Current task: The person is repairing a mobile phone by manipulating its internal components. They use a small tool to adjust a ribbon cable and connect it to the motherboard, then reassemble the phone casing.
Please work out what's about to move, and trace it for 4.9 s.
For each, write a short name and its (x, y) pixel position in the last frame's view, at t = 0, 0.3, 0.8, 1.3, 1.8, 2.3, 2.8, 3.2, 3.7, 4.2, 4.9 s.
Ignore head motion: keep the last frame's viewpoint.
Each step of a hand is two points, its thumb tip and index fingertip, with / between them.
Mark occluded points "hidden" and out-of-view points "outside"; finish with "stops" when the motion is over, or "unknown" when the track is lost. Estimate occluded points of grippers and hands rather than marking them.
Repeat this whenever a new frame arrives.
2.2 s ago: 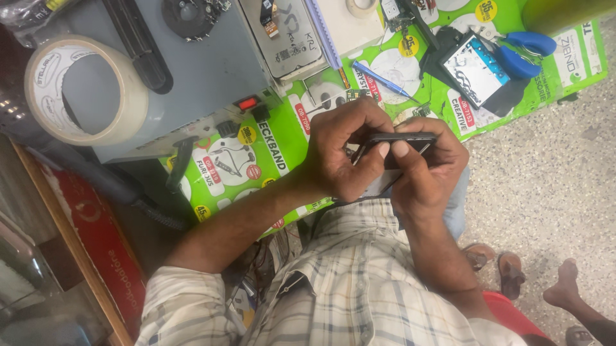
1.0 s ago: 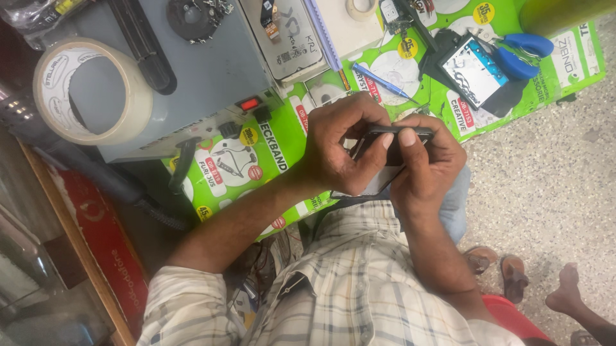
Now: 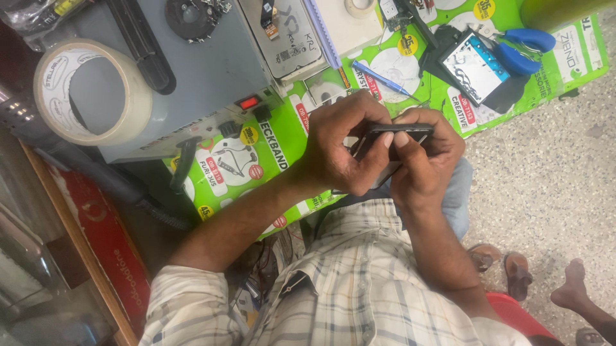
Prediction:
right hand: (402, 137)/(404, 122) (402, 135)/(406, 122) (396, 134)/(403, 122) (398, 135)/(402, 121) (401, 132)/(402, 121) (395, 129)/(409, 109) (402, 124)/(415, 117) (406, 126)/(418, 122) (404, 127)/(417, 123) (404, 129)/(421, 117) (410, 136)/(429, 119)

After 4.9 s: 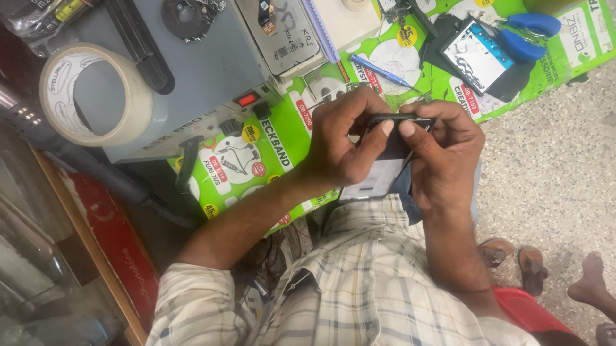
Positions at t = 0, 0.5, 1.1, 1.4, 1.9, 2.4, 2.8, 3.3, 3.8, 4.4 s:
left hand: (386, 121)/(378, 123) (388, 125)/(380, 126) (390, 127)/(380, 128) (395, 122)/(380, 123) (399, 122)/(380, 121) (400, 125)/(382, 122) (396, 123)/(378, 123) (394, 123)/(380, 124) (389, 118)/(376, 121) (389, 115)/(378, 119)
right hand: (404, 129)/(423, 111) (405, 131)/(427, 120) (403, 132)/(427, 124) (399, 130)/(420, 118) (406, 129)/(421, 116) (414, 129)/(423, 118) (423, 128)/(420, 117) (411, 119)/(421, 113) (410, 126)/(418, 108) (426, 117)/(417, 107)

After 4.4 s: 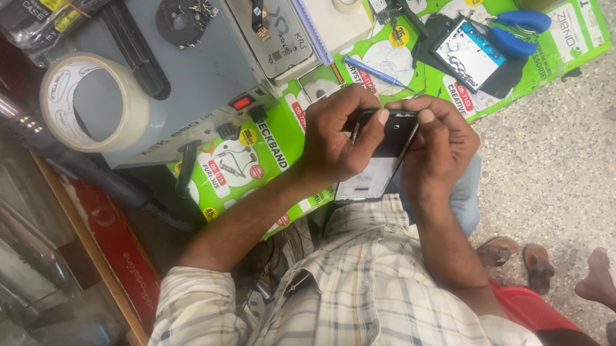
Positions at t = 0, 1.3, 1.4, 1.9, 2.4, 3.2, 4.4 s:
black and silver smartphone frame: (377, 157) (372, 156) (371, 153) (373, 157) (373, 160) (371, 137) (343, 117)
left hand: (383, 113)/(372, 117) (370, 104)/(368, 111) (365, 98)/(365, 106) (375, 105)/(372, 109) (384, 115)/(371, 116) (368, 94)/(402, 75) (295, 51)/(353, 45)
right hand: (420, 114)/(411, 104) (397, 113)/(403, 98) (404, 116)/(409, 97) (406, 130)/(416, 110) (407, 137)/(419, 115) (424, 115)/(424, 103) (419, 111)/(424, 104)

